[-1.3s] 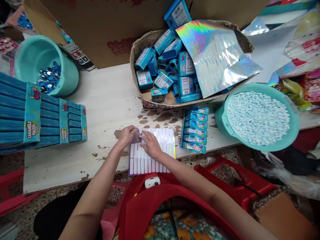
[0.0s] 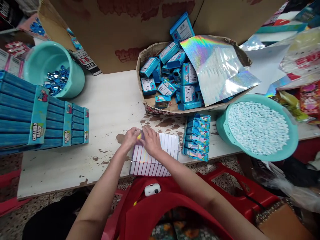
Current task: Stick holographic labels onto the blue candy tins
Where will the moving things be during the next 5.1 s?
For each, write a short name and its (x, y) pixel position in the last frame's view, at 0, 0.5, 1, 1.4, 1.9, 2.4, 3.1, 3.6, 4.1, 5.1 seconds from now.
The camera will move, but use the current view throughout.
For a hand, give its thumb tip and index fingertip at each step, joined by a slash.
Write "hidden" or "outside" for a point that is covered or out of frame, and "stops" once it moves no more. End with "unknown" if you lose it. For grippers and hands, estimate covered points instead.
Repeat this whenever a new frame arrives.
holographic label strip: (154, 141) (148, 141) (196, 135) (200, 130) (200, 130) (198, 132) (198, 132) hidden hidden hidden
holographic label strip: hidden hidden hidden hidden hidden hidden (145, 139) (200, 128) (200, 126) hidden
left hand: (140, 132)/(141, 132) (140, 130)/(140, 129) (193, 133)/(194, 132) (199, 128)/(194, 126) (187, 131)/(184, 133) (135, 135)/(136, 135) (134, 130)/(135, 127) (194, 124)/(195, 123) (193, 120)/(190, 118) (123, 148)/(119, 146)
right hand: (142, 140)/(144, 128) (153, 140)/(154, 142) (201, 134)/(200, 136) (205, 129)/(208, 131) (211, 131)/(212, 130) (143, 139)/(143, 132) (149, 137)/(150, 139) (206, 128)/(205, 129) (208, 122)/(210, 122) unknown

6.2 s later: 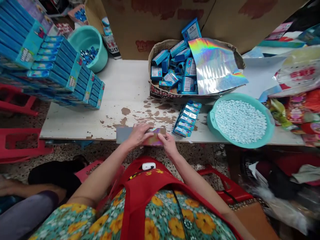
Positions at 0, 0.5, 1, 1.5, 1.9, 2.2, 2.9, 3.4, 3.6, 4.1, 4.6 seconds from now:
holographic label sheet: (142, 136) (140, 137) (140, 136) (145, 138) (148, 141) (143, 140) (140, 134) (142, 128) stops
left hand: (155, 136)/(155, 130) (153, 134)/(154, 131) (155, 134)/(154, 136) (150, 136)/(147, 139) (142, 139)/(138, 141) (133, 138)/(133, 137) (128, 124)/(130, 125) (132, 113)/(132, 116) (134, 114)/(135, 114) (134, 114)/(134, 116) (136, 112)/(135, 115)
right hand: (159, 136)/(157, 134) (159, 132)/(160, 128) (158, 135)/(158, 135) (160, 137)/(161, 135) (158, 138)/(159, 139) (155, 137)/(156, 139) (153, 128)/(153, 130) (154, 118)/(154, 120) (154, 117)/(154, 120) (135, 119)/(136, 115) (136, 115)/(135, 115)

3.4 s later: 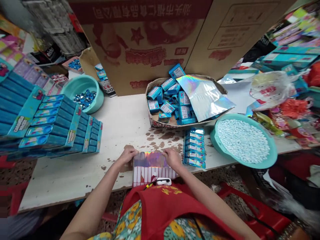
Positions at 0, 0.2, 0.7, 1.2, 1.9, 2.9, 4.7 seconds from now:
holographic label strip: hidden hidden hidden hidden (194, 136) (205, 146) (195, 130)
left hand: (139, 152)/(139, 154) (142, 153)/(142, 152) (142, 153)/(141, 155) (143, 150)/(142, 153) (187, 136)/(185, 134) (203, 143)/(200, 148) (190, 129)/(189, 129)
right hand: (164, 153)/(164, 155) (164, 152)/(164, 154) (144, 158)/(144, 152) (144, 154)/(143, 154) (205, 138)/(203, 139) (218, 146)/(214, 148) (200, 130)/(199, 132)

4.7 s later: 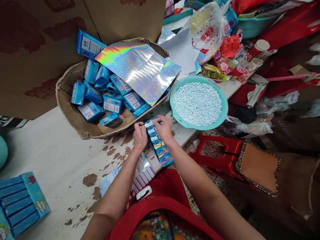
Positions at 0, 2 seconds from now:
tray of blue candy tins: (159, 142) outside
left hand: (143, 126)/(143, 125) outside
right hand: (154, 121)/(154, 122) (68, 238)/(72, 217)

